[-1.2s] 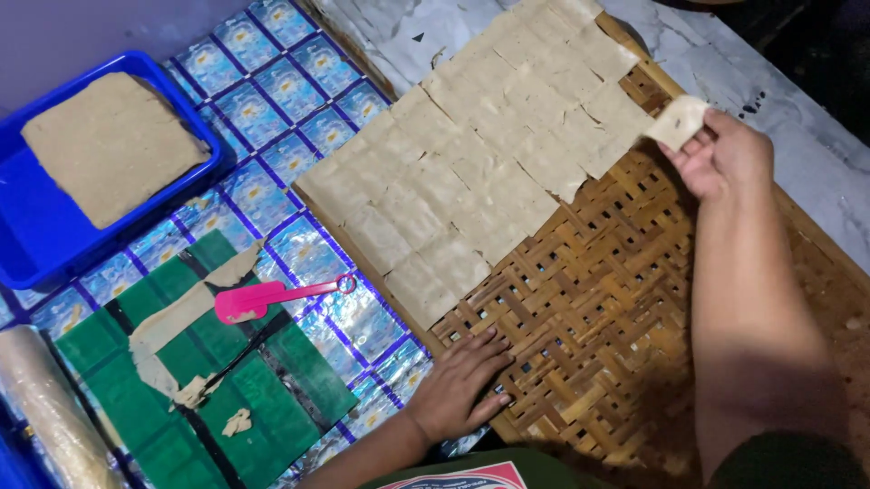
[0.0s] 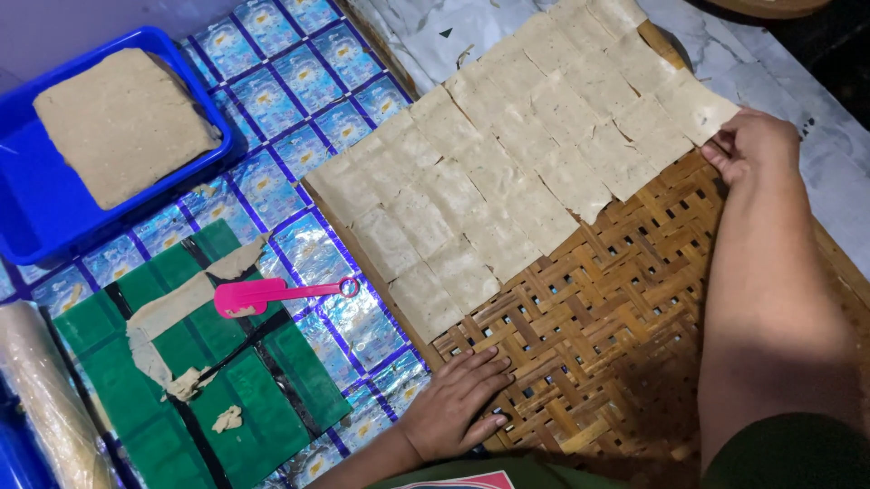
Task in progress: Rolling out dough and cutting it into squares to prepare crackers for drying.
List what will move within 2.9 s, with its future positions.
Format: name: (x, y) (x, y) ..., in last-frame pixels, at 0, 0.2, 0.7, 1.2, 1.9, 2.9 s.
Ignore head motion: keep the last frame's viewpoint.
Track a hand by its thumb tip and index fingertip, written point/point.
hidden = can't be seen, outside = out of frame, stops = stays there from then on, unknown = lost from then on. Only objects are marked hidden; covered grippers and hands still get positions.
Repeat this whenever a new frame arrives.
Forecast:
pink plastic spatula: (272, 293) (272, 293) (256, 304) (235, 318) (184, 323) (262, 258)
strip of dough trimmings: (174, 304) (174, 304) (174, 304) (174, 304) (171, 298) (211, 280)
left hand: (503, 415)/(508, 375) (504, 419)/(510, 377) (323, 410)/(324, 385) (217, 423)/(187, 392) (211, 422)/(180, 393) (216, 423)/(168, 400)
right hand: (732, 125)/(735, 104) (735, 139)/(730, 127) (334, 305)/(308, 282) (276, 278)/(275, 289) (241, 309)/(222, 305) (307, 272)/(297, 248)

